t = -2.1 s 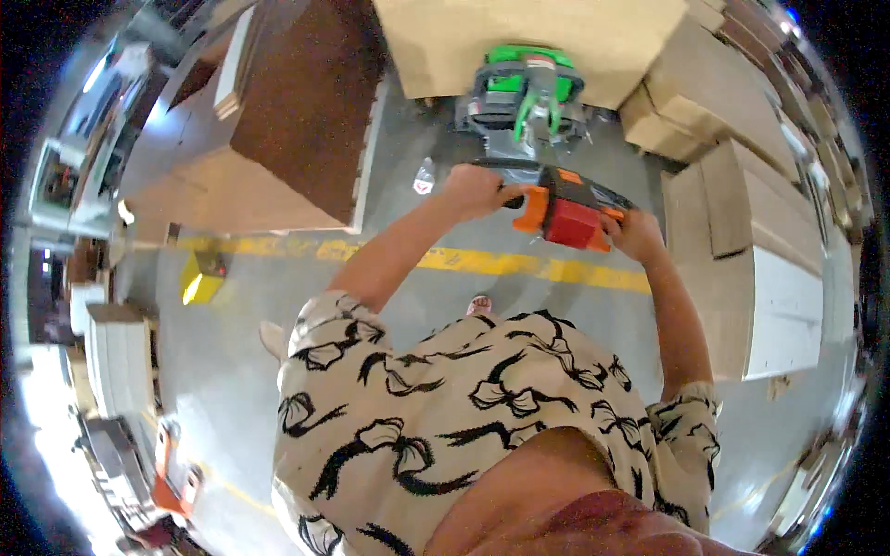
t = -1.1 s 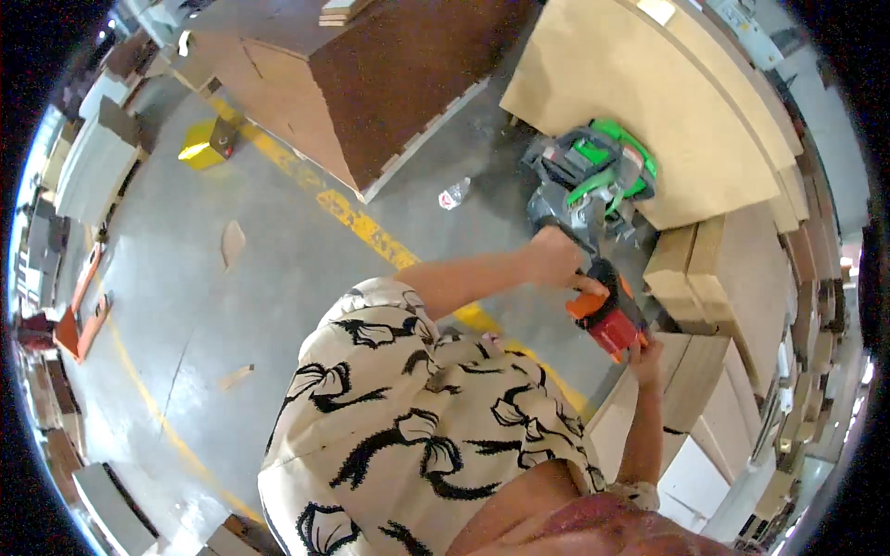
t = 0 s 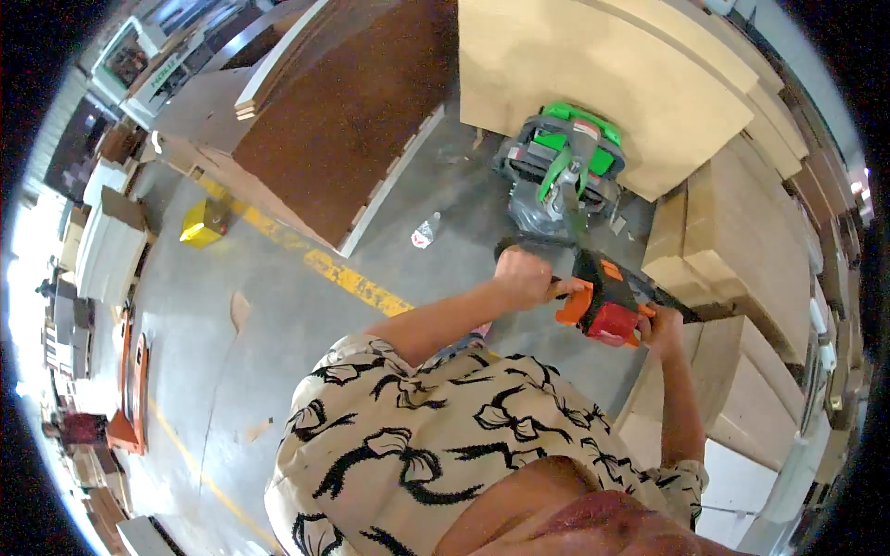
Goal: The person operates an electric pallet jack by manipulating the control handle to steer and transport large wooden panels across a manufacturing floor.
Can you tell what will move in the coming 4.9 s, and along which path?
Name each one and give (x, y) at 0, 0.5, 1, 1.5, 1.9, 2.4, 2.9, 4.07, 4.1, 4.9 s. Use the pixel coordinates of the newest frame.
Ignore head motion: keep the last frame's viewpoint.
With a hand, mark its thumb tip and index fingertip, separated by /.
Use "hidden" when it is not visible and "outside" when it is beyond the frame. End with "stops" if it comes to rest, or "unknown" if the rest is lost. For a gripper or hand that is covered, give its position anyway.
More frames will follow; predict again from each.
green electric pallet jack: (563, 175) (572, 140) (560, 125) (569, 129) (581, 145) (608, 140) (633, 155) (641, 154) (643, 151) (648, 113)
stack of light wooden panels: (605, 69) (599, 61) (594, 28) (605, 33) (621, 50) (641, 63) (676, 77) (693, 102) (694, 98) (622, 37)
left hand: (576, 289)/(529, 286) (582, 249)/(542, 238) (586, 246)/(547, 246) (592, 255)/(557, 249) (584, 254)/(549, 244) (619, 251)/(589, 249) (593, 229)/(568, 231) (514, 161)/(506, 162) (510, 158)/(502, 157) (569, 155)/(559, 142)
right hand: (639, 313)/(644, 313) (646, 278)/(655, 276) (648, 278)/(655, 280) (647, 283)/(657, 281) (641, 282)/(648, 276) (668, 265)/(669, 252) (646, 246)/(656, 247) (605, 198)/(608, 205) (607, 195)/(610, 203) (643, 179)/(644, 186)

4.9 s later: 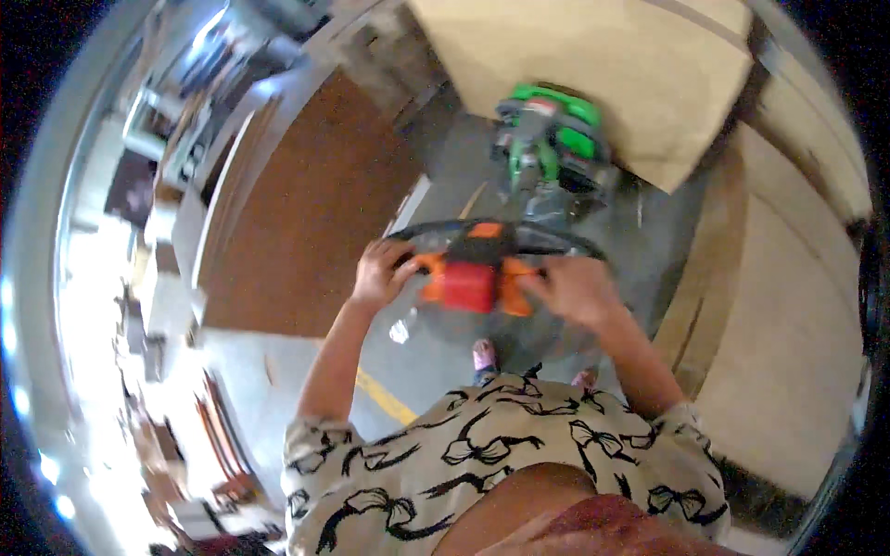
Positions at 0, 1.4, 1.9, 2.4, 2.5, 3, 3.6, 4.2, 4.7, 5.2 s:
green electric pallet jack: (542, 153) (468, 58) (433, 6) (452, 60) (448, 62) (425, 96) (414, 144) (432, 186) (427, 192) (407, 199)
left hand: (417, 263)/(408, 247) (394, 40)/(412, 13) (359, 27)/(378, 12) (343, 32)/(373, 28) (338, 30)/(373, 30) (378, 56)/(396, 55) (385, 302)/(398, 275) (393, 305)/(389, 267) (411, 314)/(394, 282) (409, 329)/(398, 298)
right hand: (521, 278)/(548, 276) outside outside outside outside (606, 63)/(624, 70) (595, 279)/(610, 266) (504, 312)/(522, 280) (519, 331)/(537, 297) (520, 356)/(537, 306)

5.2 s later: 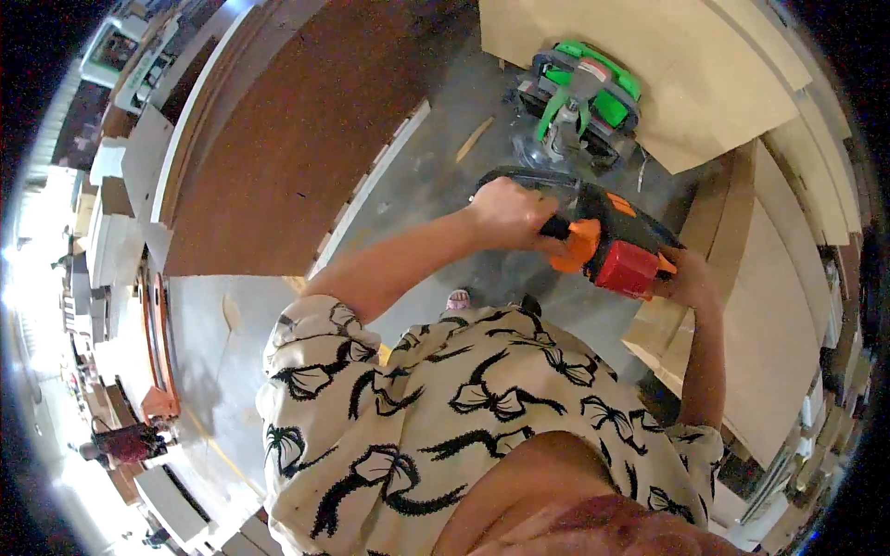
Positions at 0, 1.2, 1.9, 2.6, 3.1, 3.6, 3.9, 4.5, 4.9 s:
green electric pallet jack: (573, 118) (598, 109) (542, 147) (535, 158) (501, 271) (434, 429) (415, 452) outside outside
left hand: (552, 250)/(537, 214) (556, 249)/(528, 214) (567, 252)/(566, 222) (495, 275)/(477, 226) (389, 500)/(387, 503) (394, 543)/(399, 540) outside/(390, 555) outside outside
right hand: (646, 290)/(655, 250) (646, 213)/(657, 236) (650, 234)/(652, 226) (675, 252)/(666, 233) (598, 334)/(613, 318) (448, 444)/(475, 435) (341, 452)/(362, 424) (279, 545)/(288, 539) outside

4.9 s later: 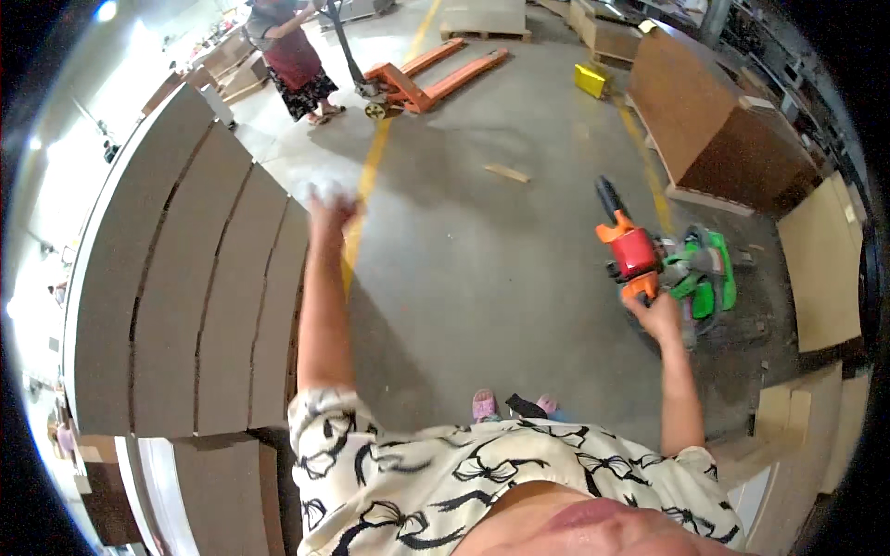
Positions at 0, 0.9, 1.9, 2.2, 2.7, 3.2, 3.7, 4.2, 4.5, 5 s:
green electric pallet jack: (691, 278) (546, 448) (328, 515) (322, 538) outside outside outside outside hidden outside
left hand: (335, 196)/(330, 189) (352, 403)/(347, 400) (245, 468)/(242, 466) (246, 499)/(243, 498) outside outside outside outside outside outside
right hand: (626, 301)/(651, 301) (380, 515)/(420, 504) (270, 544)/(290, 542) outside outside outside outside unknown

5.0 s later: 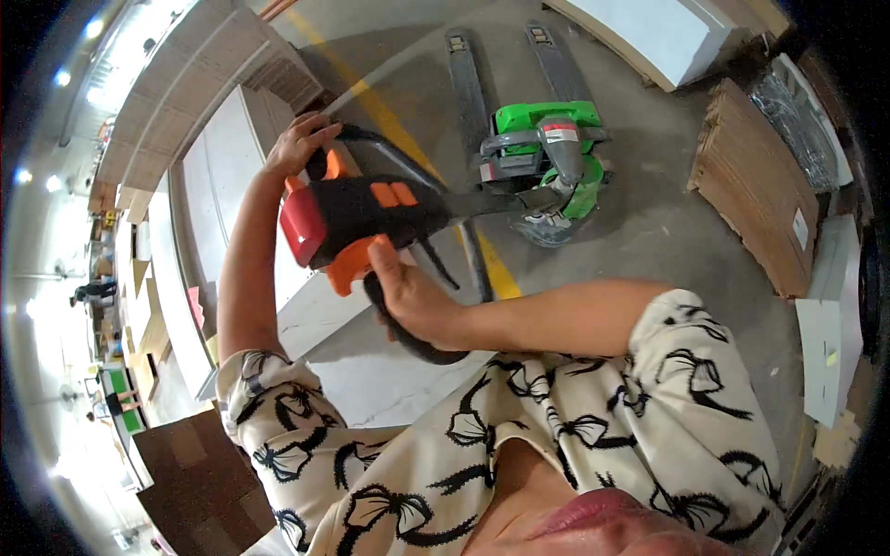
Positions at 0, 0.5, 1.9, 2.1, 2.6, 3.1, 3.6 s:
green electric pallet jack: (545, 160) (530, 150) (589, 232) (617, 273) (651, 366) (650, 411) (690, 457)
left hand: (325, 136)/(334, 119) (332, 153)/(343, 144) (639, 324)/(611, 315) (634, 368)/(608, 361) (659, 453)/(638, 446) (652, 485)/(635, 480) (651, 512)/(636, 510)
right hand: (377, 245)/(372, 291) (366, 246)/(373, 284) (689, 284)/(687, 279) (689, 328)/(693, 323) (710, 416)/(716, 400) (705, 454)/(717, 439) (707, 475)/(715, 458)

